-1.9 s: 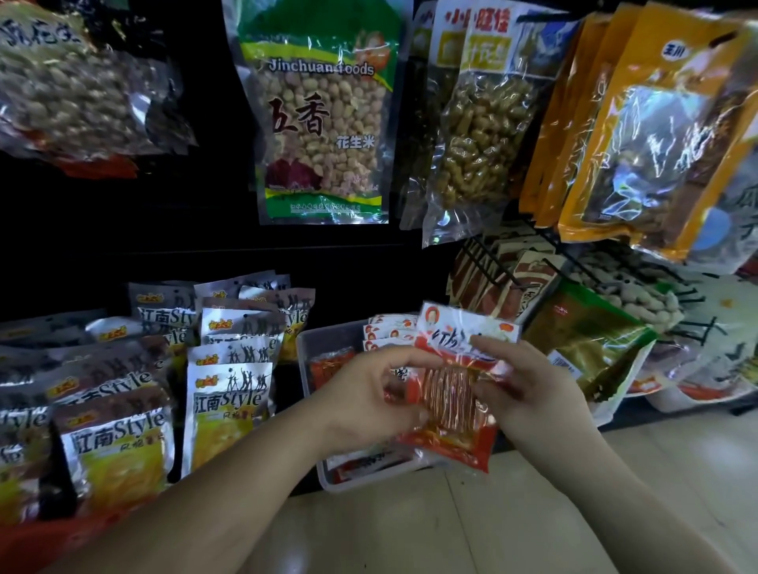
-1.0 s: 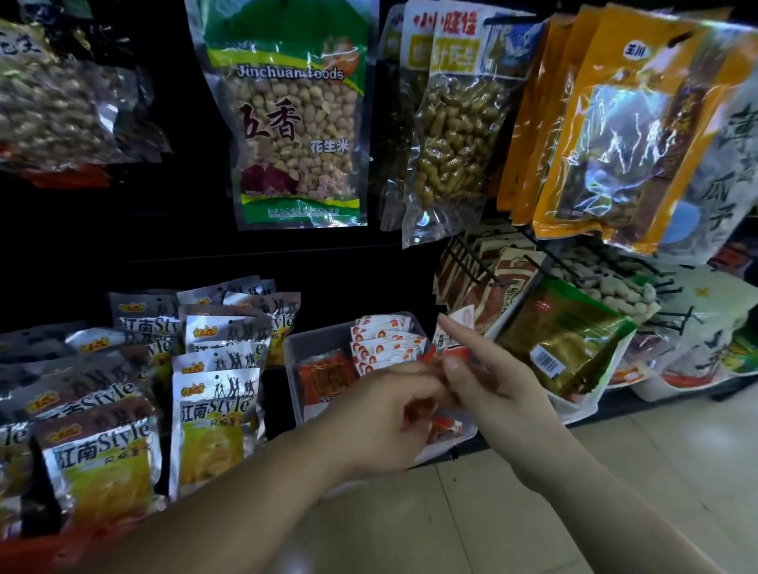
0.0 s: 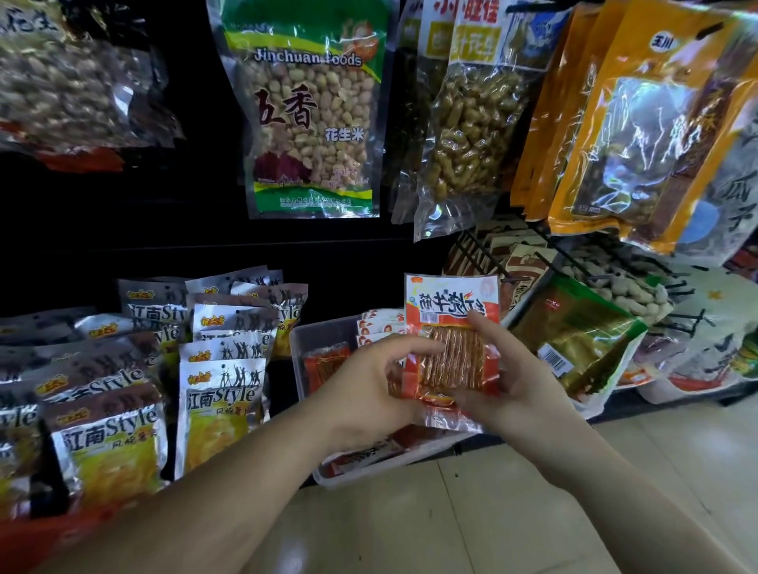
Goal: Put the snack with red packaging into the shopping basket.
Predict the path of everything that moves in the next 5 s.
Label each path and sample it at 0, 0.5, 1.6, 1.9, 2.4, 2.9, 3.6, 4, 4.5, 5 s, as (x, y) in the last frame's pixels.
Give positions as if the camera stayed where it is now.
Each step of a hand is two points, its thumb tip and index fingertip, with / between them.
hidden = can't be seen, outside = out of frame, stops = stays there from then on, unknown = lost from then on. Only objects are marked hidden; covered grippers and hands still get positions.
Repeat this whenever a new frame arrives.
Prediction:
red snack packet with white top: (451, 352) (449, 352) (420, 394) (402, 385) (402, 390) (397, 383) (397, 409) (429, 393) (458, 413) (445, 381)
left hand: (424, 409)/(445, 344) (426, 401)/(457, 359) (394, 388)/(395, 378) (380, 397)/(396, 382) (369, 405)/(377, 375) (357, 390)/(362, 360) (375, 378)/(385, 366) (391, 349)/(402, 328) (428, 395)/(447, 345) (420, 411)/(423, 320)
right hand: (455, 394)/(465, 319) (458, 344)/(470, 292) (426, 356)/(422, 353) (437, 393)/(429, 399) (404, 403)/(408, 411) (396, 369)/(396, 358) (397, 359)/(391, 360) (470, 348)/(465, 338) (475, 363)/(476, 325) (459, 387)/(471, 317)

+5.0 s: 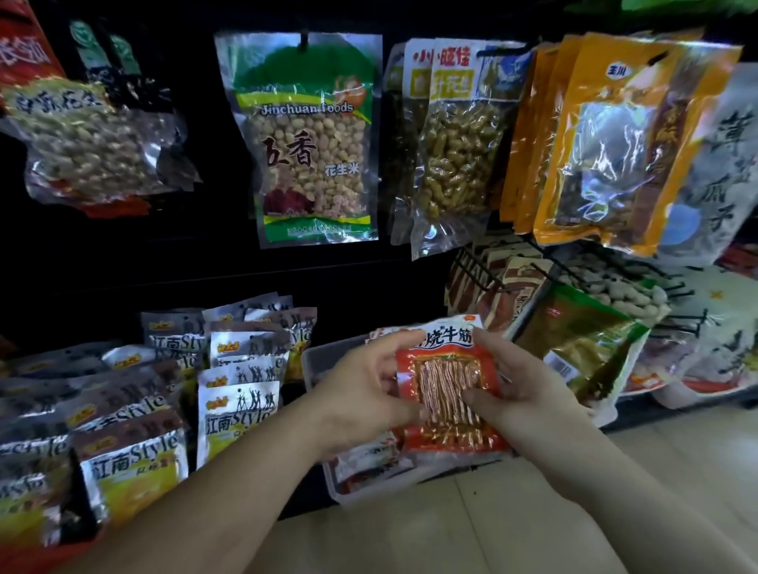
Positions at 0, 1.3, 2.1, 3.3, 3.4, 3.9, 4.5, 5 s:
red snack packet with white top: (448, 388) (470, 403) (458, 369) (408, 396) (405, 390) (403, 397) (403, 394) (410, 395)
left hand: (427, 418)/(425, 332) (426, 394)/(443, 375) (422, 413)/(456, 332) (394, 400)/(404, 390) (388, 403)/(393, 383) (371, 407)/(372, 374) (364, 392)/(371, 370) (399, 378)/(410, 331)
right hand: (462, 392)/(469, 327) (481, 367)/(482, 330) (466, 415)/(467, 313) (441, 368)/(433, 374) (439, 392)/(430, 393) (407, 383)/(407, 369) (418, 369)/(414, 375) (438, 355)/(457, 347)

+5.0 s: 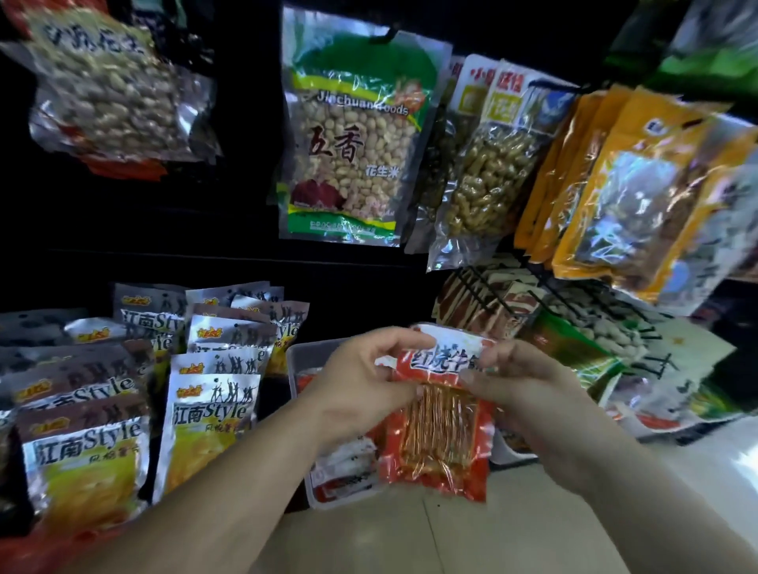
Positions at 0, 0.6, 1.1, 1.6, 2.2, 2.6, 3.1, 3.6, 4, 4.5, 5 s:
red snack packet with white top: (439, 414) (465, 427) (470, 397) (476, 384) (487, 389) (474, 435) (463, 409) (452, 389) (468, 397) (433, 422) (399, 410)
left hand: (416, 392)/(435, 347) (441, 434)/(463, 356) (424, 398)/(457, 380) (429, 426)/(470, 381) (456, 462)/(498, 408) (438, 419)/(448, 399) (436, 444)/(458, 375) (420, 424)/(465, 356) (452, 469)/(491, 450) (419, 396)/(431, 391) (370, 424)/(386, 401)
right hand: (464, 375)/(483, 369) (479, 406)/(480, 357) (479, 423)/(483, 362) (474, 435)/(483, 350) (482, 380)/(488, 334) (486, 412)/(468, 369) (489, 389)/(482, 355) (469, 415)/(470, 353) (488, 378)/(491, 349) (460, 408)/(455, 404) (427, 429)/(416, 429)

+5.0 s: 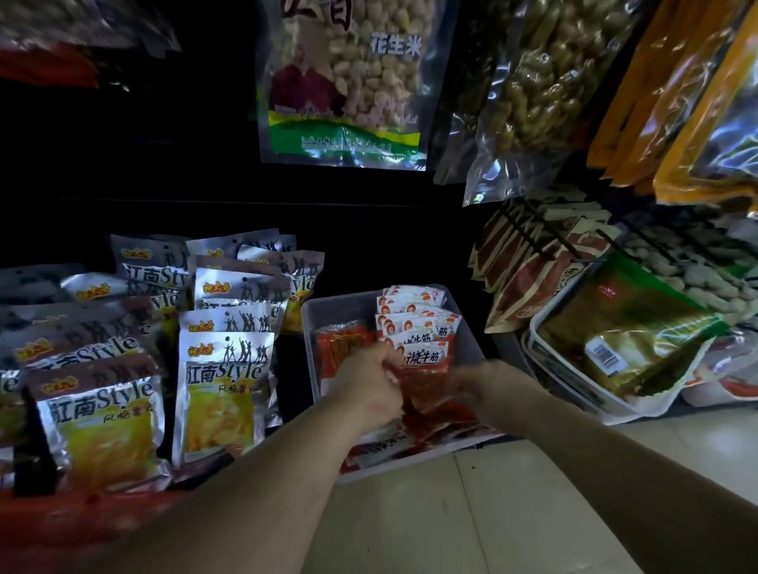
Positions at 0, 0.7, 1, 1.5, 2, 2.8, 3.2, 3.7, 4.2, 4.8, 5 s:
red snack packet with white top: (424, 376) (424, 376) (420, 374) (418, 358) (456, 361) (505, 387) (512, 358) (513, 351) (522, 364) (484, 399) (502, 400)
left hand: (389, 392)/(408, 367) (406, 396)/(410, 361) (394, 382)/(392, 346) (390, 373)/(395, 363) (427, 351)/(408, 346) (452, 407)/(499, 328) (460, 387)/(486, 369) (476, 422)/(517, 336) (493, 443)/(536, 416) (457, 360)/(475, 335) (465, 440)/(505, 379)
right hand: (456, 397)/(444, 397) (411, 366)/(419, 406) (423, 363)/(419, 335) (445, 341)/(443, 344) (482, 307)/(522, 296) (535, 363)/(527, 296) (515, 404)/(524, 349) (506, 427)/(518, 314) (518, 360)/(535, 325) (519, 383)/(519, 329) (546, 360)/(537, 305)

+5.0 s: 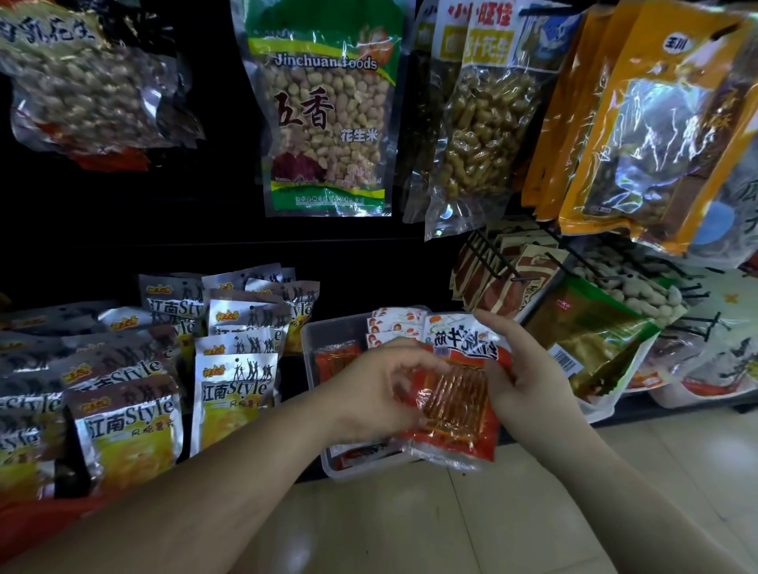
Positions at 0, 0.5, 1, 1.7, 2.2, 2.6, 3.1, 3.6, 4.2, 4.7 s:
red snack packet with white top: (457, 391) (454, 379) (412, 381) (404, 372) (400, 374) (404, 378) (396, 361) (422, 404) (447, 383) (450, 341)
left hand: (428, 423)/(456, 372) (412, 420)/(432, 380) (381, 407)/(396, 373) (371, 410)/(388, 394) (372, 384)/(378, 361) (360, 378)/(364, 355) (378, 367)/(382, 350) (404, 371)/(418, 329) (432, 392)/(446, 330) (425, 398)/(446, 328)
right hand: (488, 357)/(477, 313) (480, 347)/(479, 342) (425, 358)/(420, 359) (385, 406)/(409, 438) (402, 377)/(400, 378) (408, 358)/(409, 347) (421, 339)/(407, 326) (444, 365)/(439, 341) (475, 358)/(464, 313) (461, 395)/(456, 329)

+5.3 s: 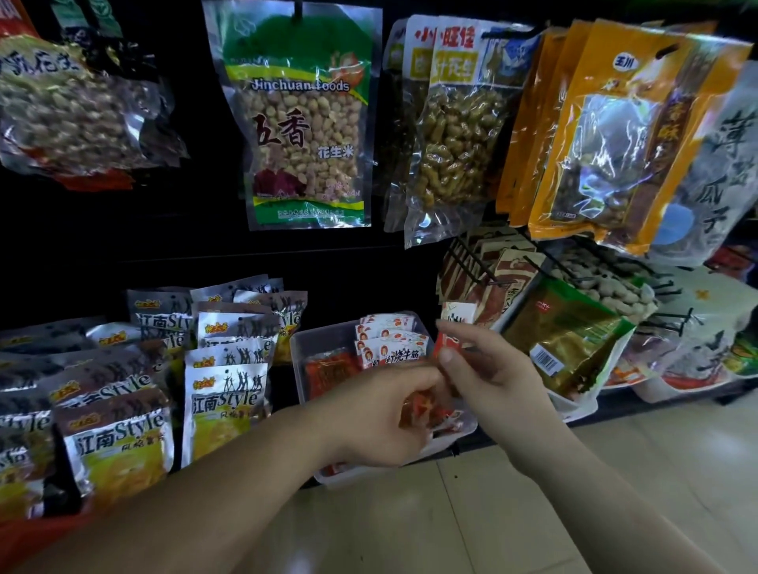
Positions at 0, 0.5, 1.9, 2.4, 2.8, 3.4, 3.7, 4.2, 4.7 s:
red snack packet with white top: (443, 369) (438, 393) (430, 403) (400, 383) (397, 372) (392, 373) (391, 371) (378, 398) (419, 396)
left hand: (426, 424)/(446, 405) (407, 389)/(417, 349) (405, 385)/(406, 375) (369, 394)/(383, 380) (365, 404)/(379, 374) (346, 386)/(354, 359) (354, 382)/(365, 359) (376, 368)/(384, 351) (411, 393)/(424, 349)
right hand: (442, 352)/(436, 320) (457, 373)/(447, 323) (451, 365)/(445, 326) (416, 356)/(402, 359) (423, 427)/(424, 430) (409, 365)/(401, 347) (423, 367)/(407, 356) (391, 347)/(387, 346) (459, 335)/(445, 334)

